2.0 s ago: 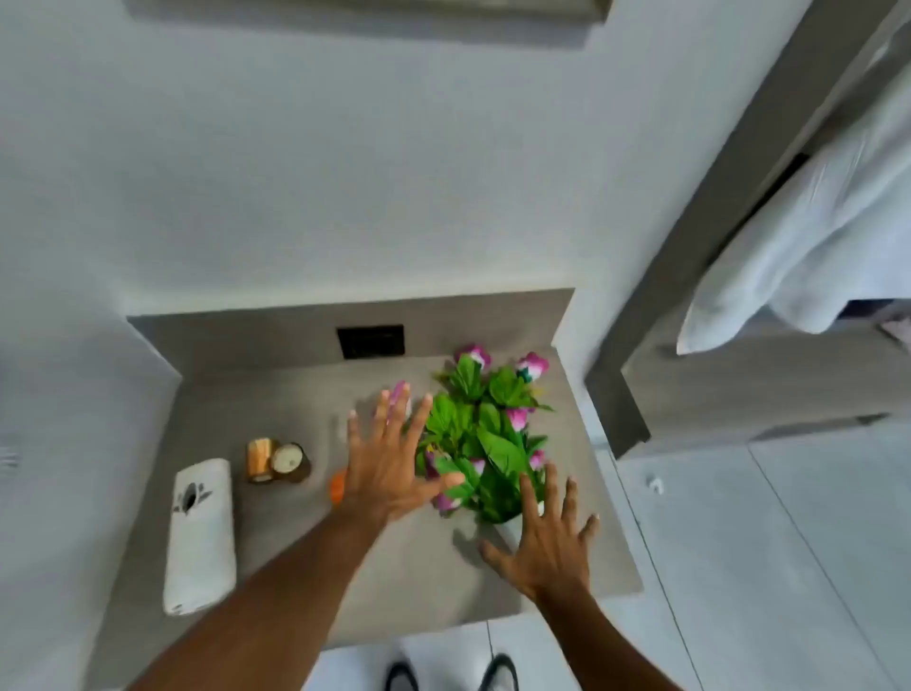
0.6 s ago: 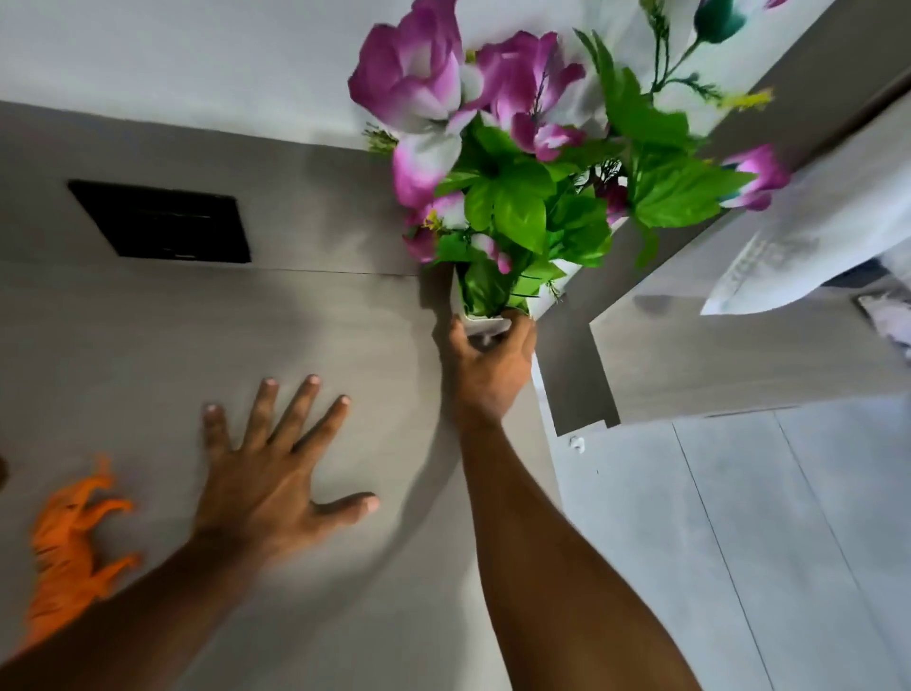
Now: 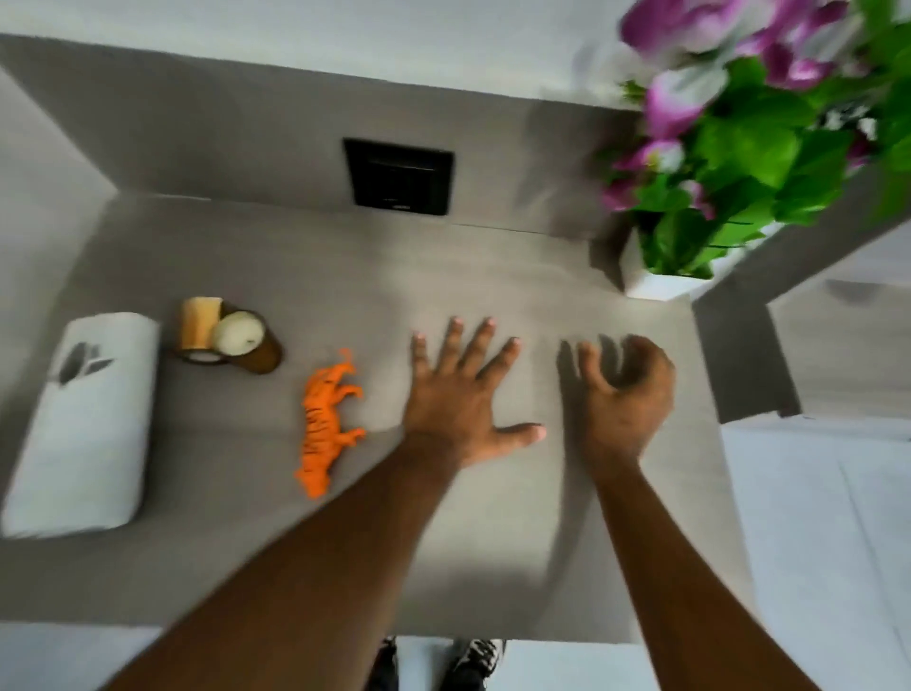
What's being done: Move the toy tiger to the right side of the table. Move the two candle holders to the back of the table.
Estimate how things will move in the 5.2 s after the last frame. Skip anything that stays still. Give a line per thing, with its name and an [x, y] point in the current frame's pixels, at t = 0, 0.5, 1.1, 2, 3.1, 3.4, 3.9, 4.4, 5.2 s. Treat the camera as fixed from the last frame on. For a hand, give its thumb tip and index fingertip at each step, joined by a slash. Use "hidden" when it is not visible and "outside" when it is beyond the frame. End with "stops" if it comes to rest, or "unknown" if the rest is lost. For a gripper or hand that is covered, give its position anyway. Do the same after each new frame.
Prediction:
orange toy tiger: [325, 425] [325, 425] [344, 407] [545, 267] stops
gold candle holder: [201, 328] [201, 328] [201, 328] [201, 328] [201, 328] [201, 328] [201, 328] [226, 311] [352, 217]
gold candle holder: [248, 341] [248, 341] [248, 341] [248, 341] [248, 341] [248, 341] [248, 341] [306, 320] [466, 233]
left hand: [541, 432]/[511, 339] [439, 549]/[434, 474] [377, 582]/[378, 493] [438, 474]/[421, 384] [493, 344]/[467, 277] [421, 417]/[418, 357] [204, 389]/[206, 384] [248, 304]/[208, 310] [378, 232]/[329, 202]
right hand: [583, 347]/[619, 345] [427, 375]/[426, 371] [319, 363]/[369, 343] [520, 300]/[558, 297] [551, 270]/[565, 264] [412, 387]/[409, 382] [297, 368]/[301, 319] [276, 349]/[297, 294] [439, 242]/[484, 214]

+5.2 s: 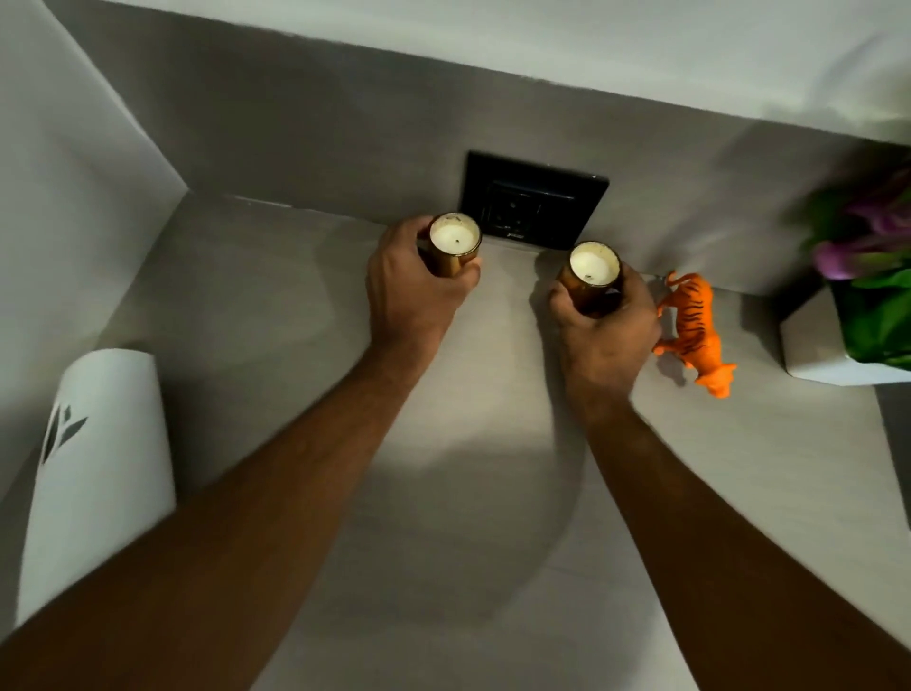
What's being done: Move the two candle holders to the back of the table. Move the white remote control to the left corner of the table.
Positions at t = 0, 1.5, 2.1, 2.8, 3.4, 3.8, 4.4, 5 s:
white pot with pink artificial flowers: [861, 299] [861, 299] outside outside stops
orange toy tiger: [696, 332] [696, 332] [696, 332] [696, 332] [709, 332] [743, 336] [748, 330] [748, 330]
gold candle holder: [451, 244] [446, 251] [446, 251] [446, 251] [446, 251] [446, 251] [447, 246] [433, 224]
gold candle holder: [592, 276] [586, 278] [586, 278] [586, 278] [586, 278] [586, 278] [587, 276] [593, 251]
left hand: [481, 265]/[425, 223] [737, 553]/[664, 468] [803, 375]/[792, 332] [661, 494]/[640, 447] [650, 443]/[635, 349] [654, 442]/[630, 348] [455, 276]/[393, 212] [459, 250]/[421, 203]
right hand: [555, 284]/[613, 252] [767, 499]/[808, 505] [843, 390]/[857, 367] [767, 489]/[771, 457] [714, 336]/[724, 335] [748, 341]/[759, 348] [541, 296]/[611, 269] [562, 261]/[617, 234]

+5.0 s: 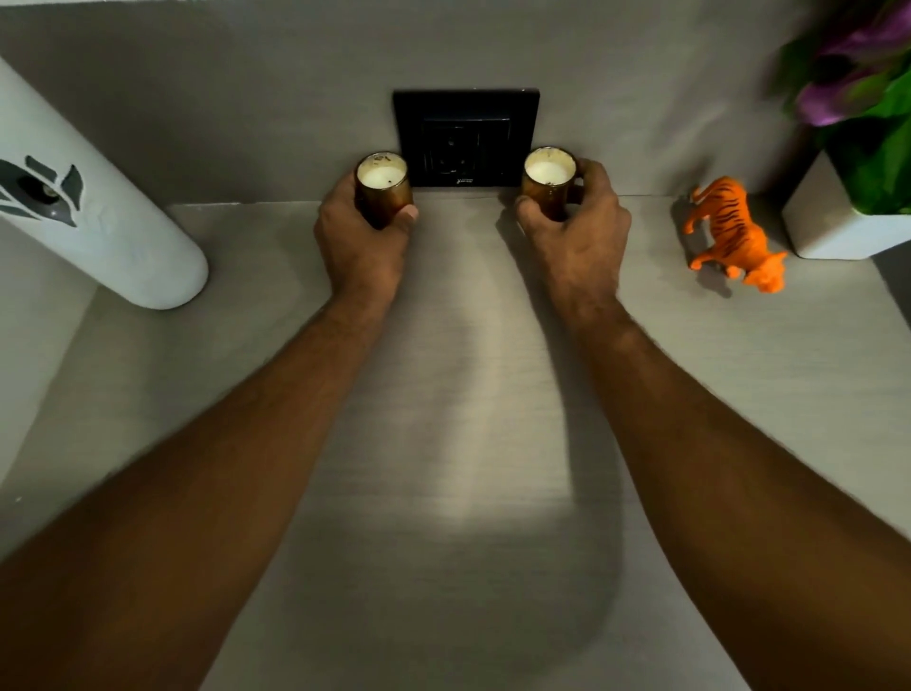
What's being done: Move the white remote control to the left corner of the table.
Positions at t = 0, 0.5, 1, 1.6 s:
white remote-like air freshener dispenser: [83, 207] [60, 191] [83, 154] [76, 135]
left hand: [414, 209]/[367, 171] [179, 266]/[46, 262] [151, 196]/[20, 193] [141, 170]/[9, 165]
right hand: [517, 197]/[569, 160] [339, 354]/[356, 291] [264, 326]/[288, 255] [262, 319]/[288, 253]

